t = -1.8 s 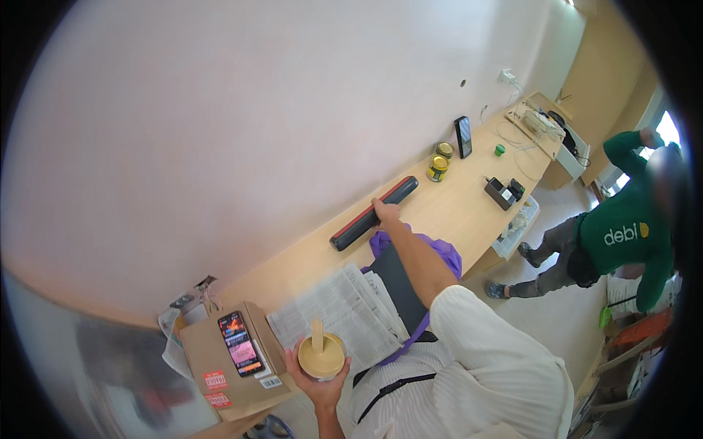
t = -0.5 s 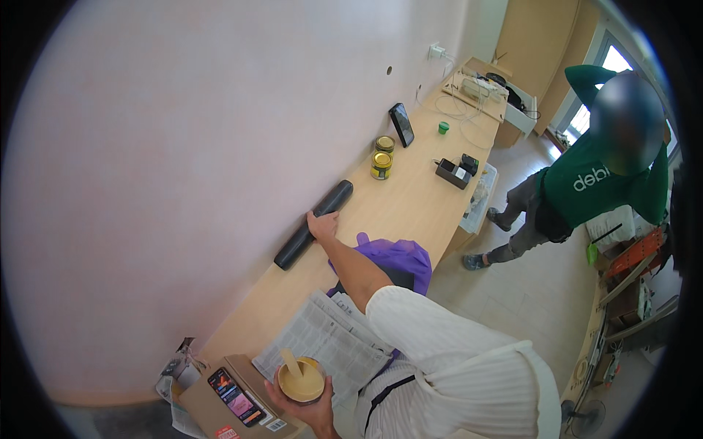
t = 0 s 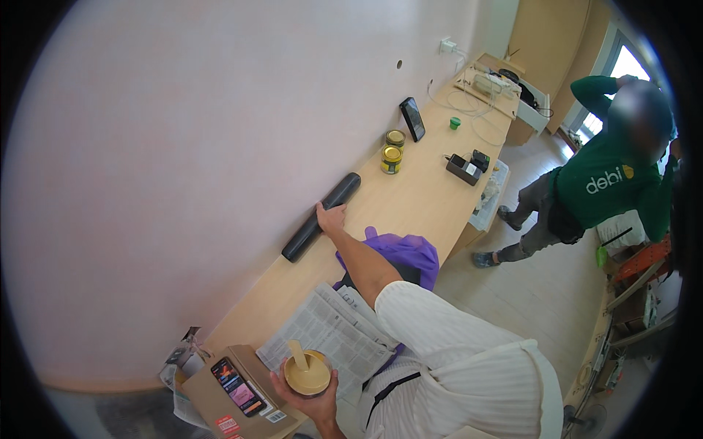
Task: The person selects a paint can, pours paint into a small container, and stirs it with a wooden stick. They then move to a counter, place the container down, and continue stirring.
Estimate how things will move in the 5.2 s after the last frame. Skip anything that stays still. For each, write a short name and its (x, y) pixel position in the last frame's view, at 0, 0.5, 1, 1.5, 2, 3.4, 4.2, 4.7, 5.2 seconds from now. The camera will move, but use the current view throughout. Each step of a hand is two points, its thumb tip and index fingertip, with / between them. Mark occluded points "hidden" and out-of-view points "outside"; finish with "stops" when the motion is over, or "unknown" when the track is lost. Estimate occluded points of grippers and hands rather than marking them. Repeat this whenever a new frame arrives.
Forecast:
small cup of tan paint: (306, 374) (311, 376) (318, 367) (346, 360) (402, 346) (431, 340) (409, 347) (423, 378) (489, 379)
wooden stirring stick: (299, 356) (302, 358) (314, 348) (343, 336) (398, 324) (437, 320) (414, 324) (434, 360) (503, 364)
left hand: (336, 374)/(268, 371) (340, 374)/(273, 375) (345, 365)/(302, 356) (370, 365)/(310, 347) (286, 398)/(243, 404) (233, 353)/(216, 363) (218, 388)/(199, 386) (379, 364)/(372, 335) (473, 413)/(487, 362)
right hand: (317, 202)/(340, 207) (312, 204)/(337, 210) (326, 217)/(335, 219) (360, 332)/(335, 345) (410, 322)/(379, 336) (446, 323)/(417, 321) (423, 327)/(392, 328) (443, 361)/(414, 357) (504, 370)/(489, 365)

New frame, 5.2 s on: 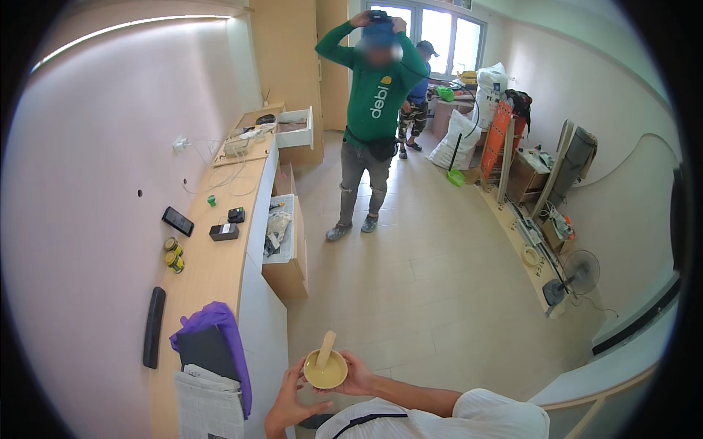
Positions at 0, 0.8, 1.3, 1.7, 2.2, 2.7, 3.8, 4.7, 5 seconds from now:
small cup of tan paint: (325, 370) (420, 275) (439, 245) (469, 244) (488, 248) (491, 260) (496, 251) (492, 251) (488, 252)
wooden stirring stick: (326, 350) (428, 258) (449, 229) (483, 236) (495, 232) (496, 243) (512, 233) (499, 236) (499, 237)
left hand: (333, 406)/(301, 359) (435, 290)/(415, 256) (453, 257)/(433, 226) (485, 252)/(458, 230) (502, 254)/(477, 235) (504, 262)/(476, 249) (510, 254)/(482, 239) (504, 253)/(478, 241) (502, 254)/(474, 243)
right hand: (336, 353)/(309, 360) (452, 257)/(434, 258) (452, 231)/(451, 225) (485, 234)/(484, 229) (499, 229)/(499, 225) (498, 244)/(497, 241) (513, 234)/(514, 229) (501, 237)/(501, 234) (503, 241)/(502, 237)

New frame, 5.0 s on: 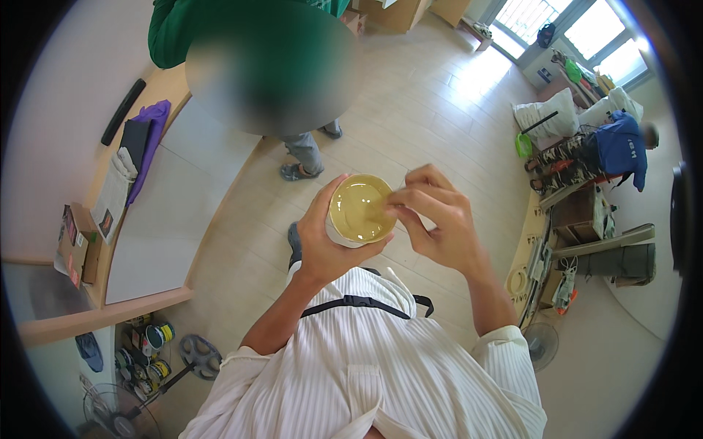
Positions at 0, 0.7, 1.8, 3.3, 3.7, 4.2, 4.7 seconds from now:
small cup of tan paint: (361, 211) (374, 201) (373, 210) (378, 198) (384, 203) (393, 208) (384, 203)
wooden stirring stick: (383, 204) (392, 201) (402, 211) (391, 216) (401, 201) (399, 205) (385, 219)
left hand: (388, 236)/(349, 176) (396, 227)/(359, 164) (394, 234)/(356, 174) (399, 225)/(361, 164) (401, 226)/(371, 166) (414, 237)/(387, 172) (404, 232)/(375, 166)
right hand: (387, 217)/(386, 209) (404, 208)/(397, 197) (404, 216)/(408, 210) (401, 225)/(398, 211) (409, 210)/(408, 201) (415, 218)/(414, 210) (397, 229)/(394, 219)

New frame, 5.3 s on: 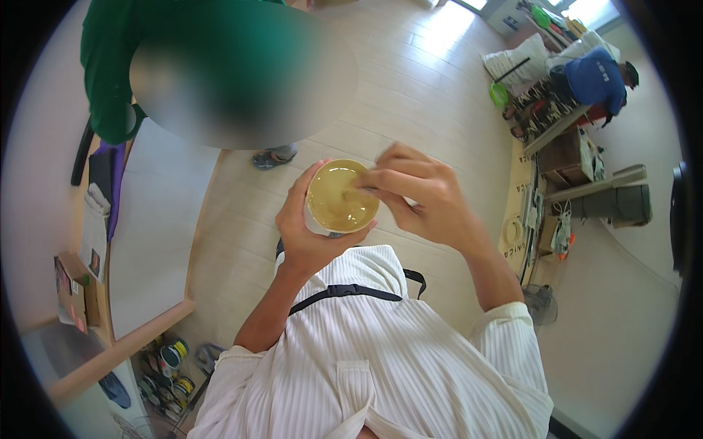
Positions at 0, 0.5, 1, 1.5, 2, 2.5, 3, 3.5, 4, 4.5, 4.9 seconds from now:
small cup of tan paint: (341, 198) (340, 202) (345, 202) (342, 206) (345, 202) (351, 198) (352, 194) (351, 190) (349, 194) (357, 195) (364, 184)
wooden stirring stick: (359, 188) (337, 209) (350, 222) (334, 211) (355, 219) (352, 208) (369, 181) (377, 191) (355, 198) (380, 187) (379, 168)
left hand: (371, 222)/(323, 161) (372, 231)/(328, 162) (373, 228)/(331, 164) (373, 234)/(327, 167) (377, 230)/(331, 163) (378, 226)/(337, 163) (374, 218)/(335, 157) (376, 216)/(330, 154) (379, 219)/(332, 157) (385, 219)/(338, 158) (391, 208)/(350, 147)
right hand: (378, 196)/(369, 189) (359, 219)/(340, 212) (377, 214)/(364, 212) (360, 210)/(341, 207) (375, 212)/(359, 210) (368, 202)/(359, 197) (381, 190)/(377, 182) (374, 195)/(376, 187) (365, 197)/(369, 192) (386, 196)/(384, 186) (394, 180)/(386, 169)

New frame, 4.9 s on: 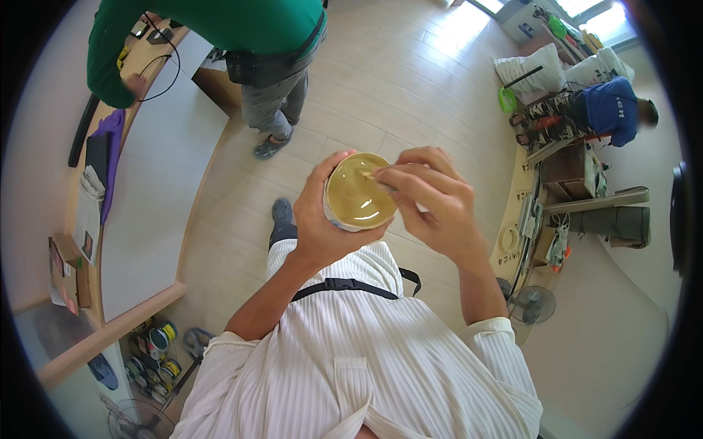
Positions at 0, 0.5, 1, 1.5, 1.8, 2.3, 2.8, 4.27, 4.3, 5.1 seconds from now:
small cup of tan paint: (360, 192) (398, 152) (446, 80) (468, 48) (485, 42) (513, 23) outside outside outside outside
wooden stirring stick: (377, 178) (425, 135) (467, 88) (485, 46) (502, 37) (526, 21) outside outside outside outside
left hand: (387, 218)/(348, 152) (410, 175)/(392, 110) (450, 102)/(446, 54) (478, 67)/(464, 33) (495, 59)/(480, 25) (525, 39)/(505, 8) (502, 6)/outside outside outside outside
right hand: (392, 191)/(384, 181) (434, 145)/(431, 131) (470, 83)/(472, 92) (489, 50)/(489, 43) (505, 43)/(506, 34) (529, 28)/(529, 19) outside outside outside outside

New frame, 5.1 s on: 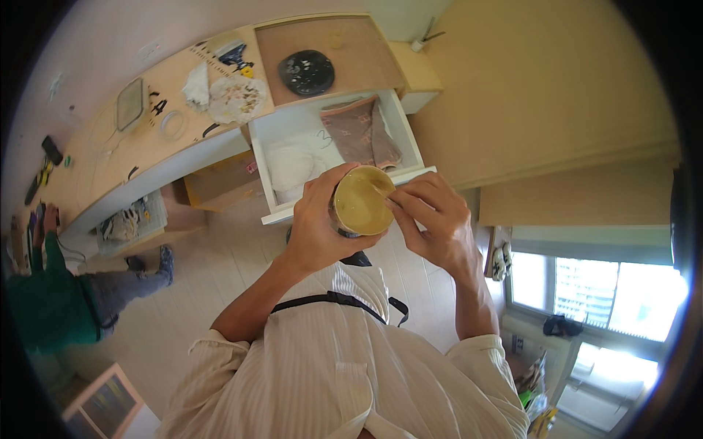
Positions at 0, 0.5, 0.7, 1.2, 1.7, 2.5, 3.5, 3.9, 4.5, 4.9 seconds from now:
small cup of tan paint: (362, 202) (354, 164) (363, 158) (373, 157) (375, 156) (366, 148) (370, 150) (376, 159) (366, 166) (357, 167)
wooden stirring stick: (386, 194) (380, 145) (374, 167) (398, 152) (385, 148) (396, 151) (408, 131) (404, 172) (388, 180) (389, 178)
left hand: (378, 229)/(358, 164) (380, 187)/(336, 130) (387, 180)/(343, 129) (397, 178)/(355, 127) (399, 177)/(356, 123) (388, 168)/(343, 118) (395, 171)/(350, 120) (397, 182)/(356, 129) (389, 187)/(343, 135) (383, 188)/(333, 137)
right hand: (397, 210)/(392, 198) (383, 152)/(382, 141) (384, 169)/(381, 158) (399, 156)/(401, 146) (395, 155)/(395, 144) (398, 156)/(394, 145) (408, 136)/(410, 129) (407, 171)/(406, 164) (393, 186)/(388, 175) (399, 177)/(392, 165)

